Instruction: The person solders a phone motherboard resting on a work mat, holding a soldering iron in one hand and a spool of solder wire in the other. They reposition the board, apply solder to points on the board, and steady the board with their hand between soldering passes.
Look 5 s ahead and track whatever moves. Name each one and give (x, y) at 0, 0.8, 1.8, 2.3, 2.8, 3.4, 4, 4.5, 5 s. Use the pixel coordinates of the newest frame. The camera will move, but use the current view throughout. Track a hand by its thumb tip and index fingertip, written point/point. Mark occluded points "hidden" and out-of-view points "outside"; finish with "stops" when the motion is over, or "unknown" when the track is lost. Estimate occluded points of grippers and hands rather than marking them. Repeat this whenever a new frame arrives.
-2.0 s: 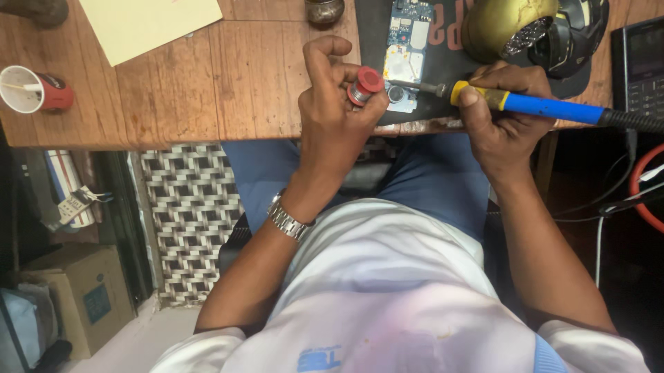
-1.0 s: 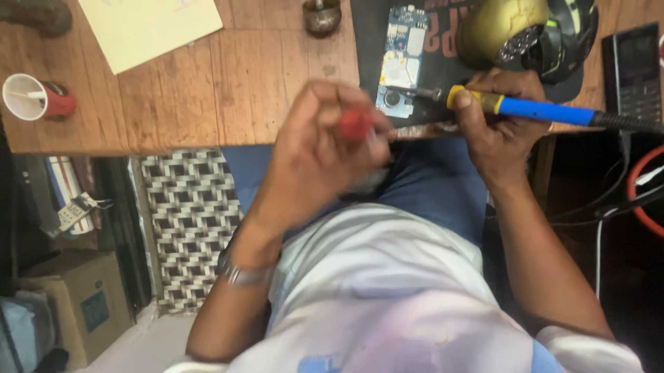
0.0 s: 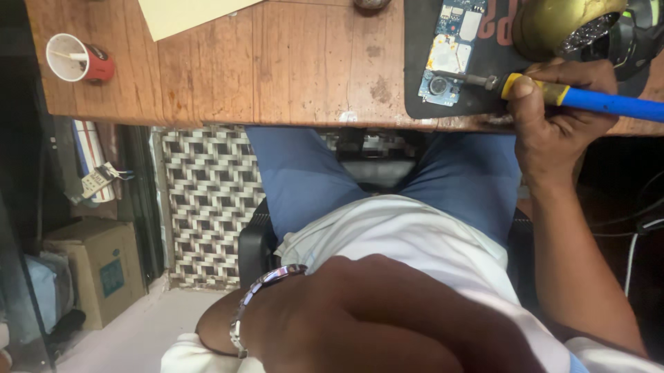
blue and yellow soldering iron: (568, 96) (587, 93) (568, 95) (567, 93) stops
red spool of solder wire: hidden (355, 99) (378, 101) (380, 99) (383, 99) (385, 98) (378, 97) stops
left hand: (437, 372)/(465, 361) (401, 73)/(395, 69) (399, 87)/(394, 86) (402, 84)/(393, 87) (404, 85)/(397, 88) (406, 84)/(399, 87) (403, 80)/(395, 82) (399, 85)/(391, 86) (400, 84)/(392, 85)
right hand: (523, 78)/(548, 84) (544, 77)/(564, 79) (525, 78)/(549, 83) (521, 79)/(547, 83) stops

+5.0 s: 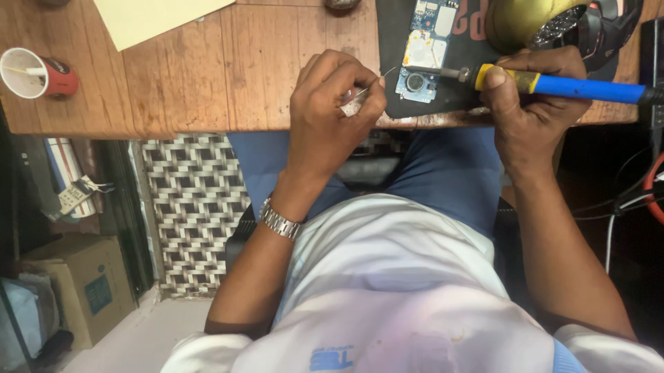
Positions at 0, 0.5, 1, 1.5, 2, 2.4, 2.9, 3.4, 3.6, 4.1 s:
blue and yellow soldering iron: (537, 83) (574, 93) (573, 113) (561, 114) (554, 113) stops
red spool of solder wire: (351, 100) (350, 87) (385, 87) (411, 94) (406, 95) (406, 95) (409, 95) stops
left hand: (376, 85)/(368, 86) (375, 76)/(368, 73) (415, 84)/(403, 84) (427, 86)/(421, 76) (419, 94)/(411, 89) (419, 95)/(411, 90) (423, 91)/(415, 84) (423, 90)/(415, 87) (424, 87)/(416, 84) (426, 86)/(418, 81)
right hand: (496, 69)/(518, 74) (539, 71)/(551, 79) (539, 95)/(555, 98) (527, 94)/(543, 100) (519, 91)/(534, 101) (521, 90)/(537, 101) (518, 91)/(533, 100) stops

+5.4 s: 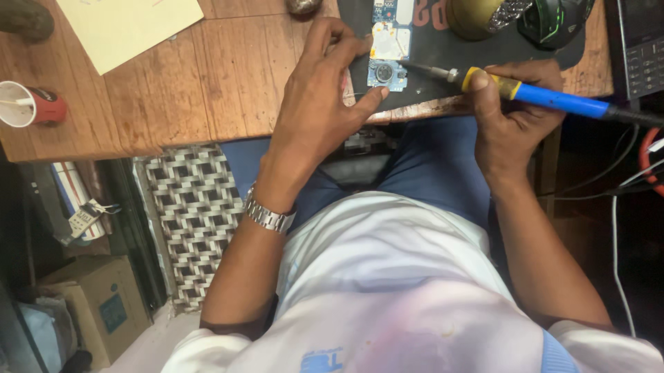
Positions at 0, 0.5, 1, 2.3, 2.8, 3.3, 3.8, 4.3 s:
blue and yellow soldering iron: (519, 91) (519, 92) (519, 91) (511, 86) (508, 84) (511, 79) stops
red spool of solder wire: (343, 81) (344, 83) (343, 83) (342, 83) (342, 83) (325, 69) (341, 69) (336, 72)
left hand: (386, 93)/(370, 41) (384, 94)/(365, 59) (383, 92)/(357, 69) (381, 93)/(356, 76) (383, 91)/(357, 74) (359, 63)/(346, 48) (375, 67)/(358, 44) (368, 67)/(364, 58)
right hand: (480, 74)/(499, 83) (480, 72)/(499, 81) (480, 74)/(500, 79) (471, 71)/(489, 80) (469, 67)/(486, 78) (471, 66)/(489, 77) (472, 61)/(489, 73) (473, 60)/(491, 74)

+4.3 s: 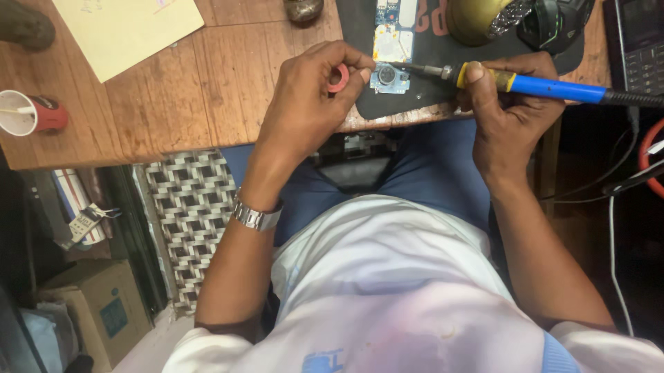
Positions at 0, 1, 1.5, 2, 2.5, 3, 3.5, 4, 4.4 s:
red spool of solder wire: (337, 79) (344, 74) (335, 75) (345, 97) (346, 96) (343, 96) (344, 99) (334, 94) (331, 88)
left hand: (368, 73)/(365, 64) (374, 67)/(368, 61) (364, 66)/(352, 44) (387, 101)/(365, 46) (383, 97)/(367, 63) (381, 95)/(365, 58) (376, 96)/(364, 62) (364, 89)/(350, 65) (359, 77)/(348, 60)

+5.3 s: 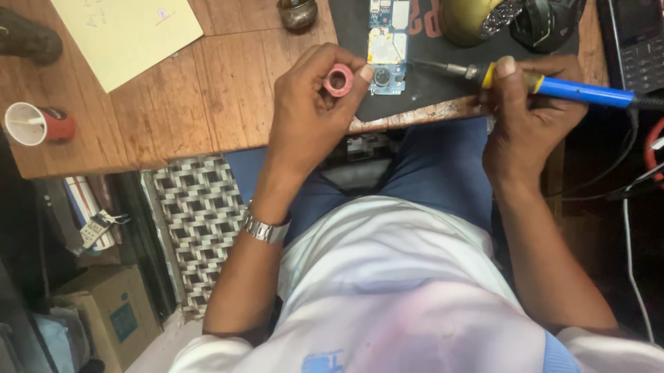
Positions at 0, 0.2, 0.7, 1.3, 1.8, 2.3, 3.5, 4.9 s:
blue and yellow soldering iron: (541, 84) (537, 95) (515, 105) (504, 111) (501, 111) (499, 113) (497, 113) (491, 113)
red spool of solder wire: (337, 82) (349, 82) (374, 86) (382, 82) (386, 82) (387, 79) (338, 85) (327, 72)
left hand: (367, 73)/(358, 74) (382, 71)/(369, 73) (390, 76)/(384, 72) (397, 76)/(385, 75) (398, 78)/(389, 76) (399, 73)/(389, 72) (358, 82)/(349, 79) (350, 64)/(342, 52)
right hand: (504, 64)/(518, 80) (499, 79)/(517, 87) (478, 90)/(499, 87) (468, 101)/(486, 91) (467, 101)/(483, 95) (463, 103)/(479, 95) (462, 103)/(478, 94) (453, 105)/(468, 92)

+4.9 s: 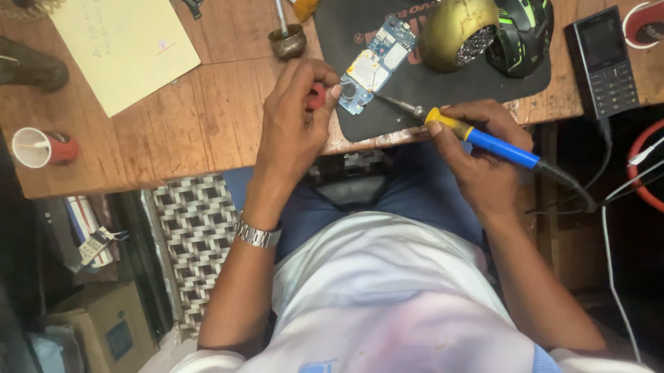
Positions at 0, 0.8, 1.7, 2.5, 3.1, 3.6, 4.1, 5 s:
blue and yellow soldering iron: (470, 134) (449, 133) (464, 124) (464, 121) (467, 121) (464, 121) stops
red spool of solder wire: (315, 97) (310, 108) (313, 108) (313, 107) (333, 101) (335, 100) (341, 97) (328, 94)
left hand: (336, 90)/(329, 80) (327, 99)/(324, 91) (334, 103)/(326, 87) (339, 97)/(330, 72) (353, 100)/(327, 51) (353, 98)/(325, 48) (354, 100)/(327, 40) (345, 92)/(325, 47)
right hand: (435, 126)/(448, 115) (417, 120)/(430, 109) (430, 110)/(442, 107) (431, 109)/(445, 103) (433, 109)/(447, 103) (432, 110)/(444, 103) stops

